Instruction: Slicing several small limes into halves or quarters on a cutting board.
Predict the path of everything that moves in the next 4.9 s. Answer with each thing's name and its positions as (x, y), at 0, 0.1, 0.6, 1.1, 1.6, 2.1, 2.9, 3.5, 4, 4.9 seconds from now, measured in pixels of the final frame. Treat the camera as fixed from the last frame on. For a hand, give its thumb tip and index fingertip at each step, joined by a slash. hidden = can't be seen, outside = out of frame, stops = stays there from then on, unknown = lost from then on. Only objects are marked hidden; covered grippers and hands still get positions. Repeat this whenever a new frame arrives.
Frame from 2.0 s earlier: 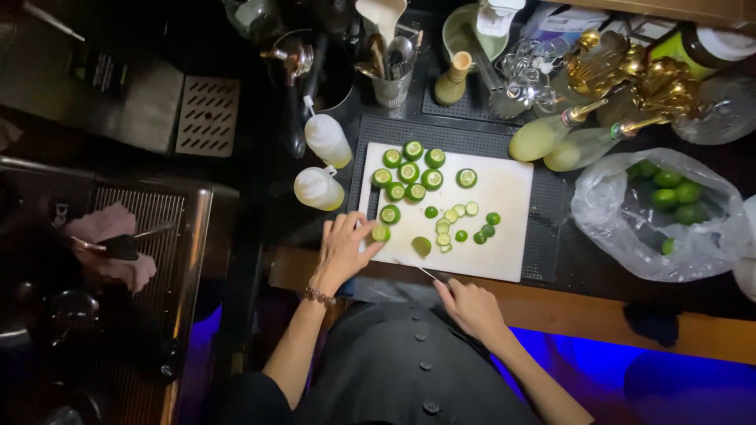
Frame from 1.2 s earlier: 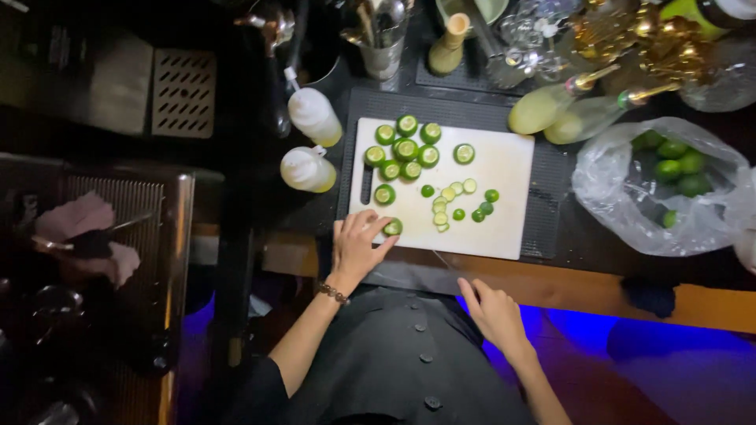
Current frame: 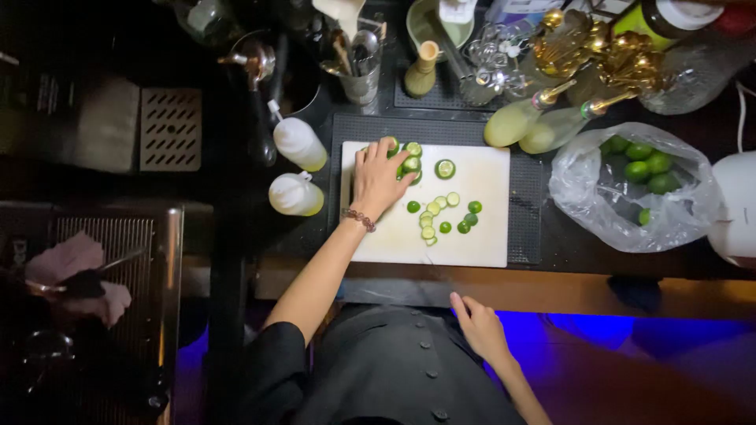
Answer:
small kitchen knife: (446, 287) (449, 291) (462, 287) (476, 350) (473, 322) (471, 292) (409, 272) (418, 287) (409, 277) (430, 286)
whole green lime: hidden hidden hidden hidden hidden (435, 250) (390, 259) (395, 267) (395, 260) (404, 274)
lime half: (410, 164) (433, 185) stops
left hand: (415, 177)/(407, 153) (414, 181)/(404, 156) (403, 198)/(392, 181) (506, 206)/(521, 190) (583, 189)/(591, 166) (439, 258)/(430, 236) (395, 269)/(388, 256) (398, 275)/(391, 266) (397, 268)/(390, 259) (415, 279)/(405, 266)
right hand: (456, 298)/(462, 311) (457, 304)/(462, 317) (471, 306)/(474, 320) (482, 365)/(473, 377) (490, 382)/(483, 376) (474, 307)/(476, 308) (419, 283)/(422, 292) (424, 295)/(430, 302) (420, 290)/(429, 304) (440, 298)/(439, 312)

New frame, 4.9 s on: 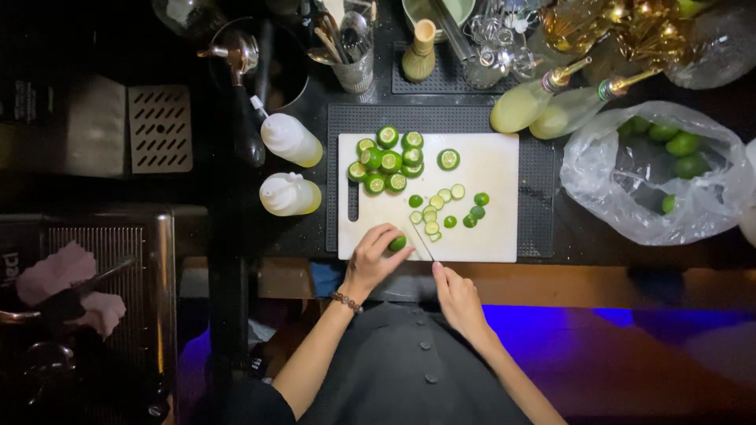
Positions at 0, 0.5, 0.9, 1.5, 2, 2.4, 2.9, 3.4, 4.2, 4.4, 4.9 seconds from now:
small kitchen knife: (429, 254) (424, 252) (425, 253) (418, 245) (420, 249) (420, 253) (427, 259) (413, 239) (412, 241) (418, 246) (419, 239)
whole green lime: (397, 242) (404, 237) (407, 239) (406, 236) (404, 236) (406, 234) (405, 233) (407, 236) (408, 233) (415, 230) (419, 226)
left hand: (409, 248)/(399, 234) (406, 247)/(402, 234) (408, 249)/(404, 239) (405, 247)/(404, 238) (402, 246)/(398, 237) (404, 246)/(399, 235) (403, 245)/(398, 235) (405, 245)/(400, 235) (406, 243)/(402, 233) (410, 239)/(407, 230) (413, 231)/(411, 218)
right hand: (438, 266)/(438, 280) (436, 265)/(436, 280) (437, 268)/(438, 283) (429, 260)/(431, 277) (429, 267)/(434, 283) (430, 269)/(436, 284) (435, 272)/(443, 283) (426, 262)/(431, 264) (422, 253)/(429, 268) (424, 259)/(431, 273) (425, 250)/(431, 268)

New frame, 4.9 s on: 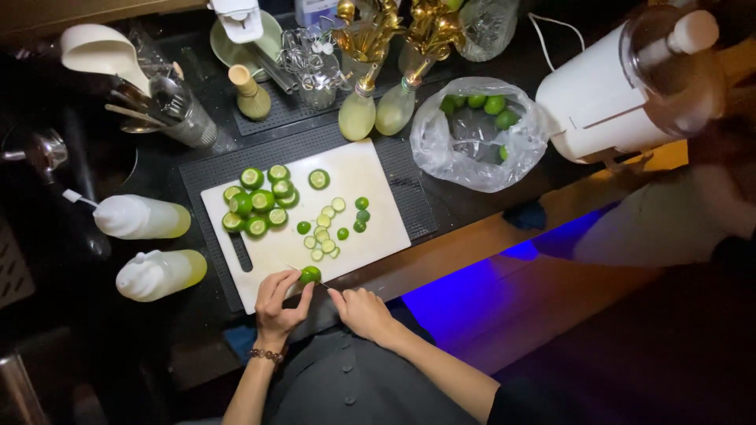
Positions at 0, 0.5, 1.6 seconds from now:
small kitchen knife: (323, 286) (325, 284) (400, 369)
whole green lime: (310, 276) (298, 278) (263, 271)
left hand: (308, 283)/(298, 273) (303, 287)/(288, 280) (288, 274)/(269, 261)
right hand: (331, 293)/(347, 306) (338, 294)/(356, 302) (413, 364)/(402, 376)

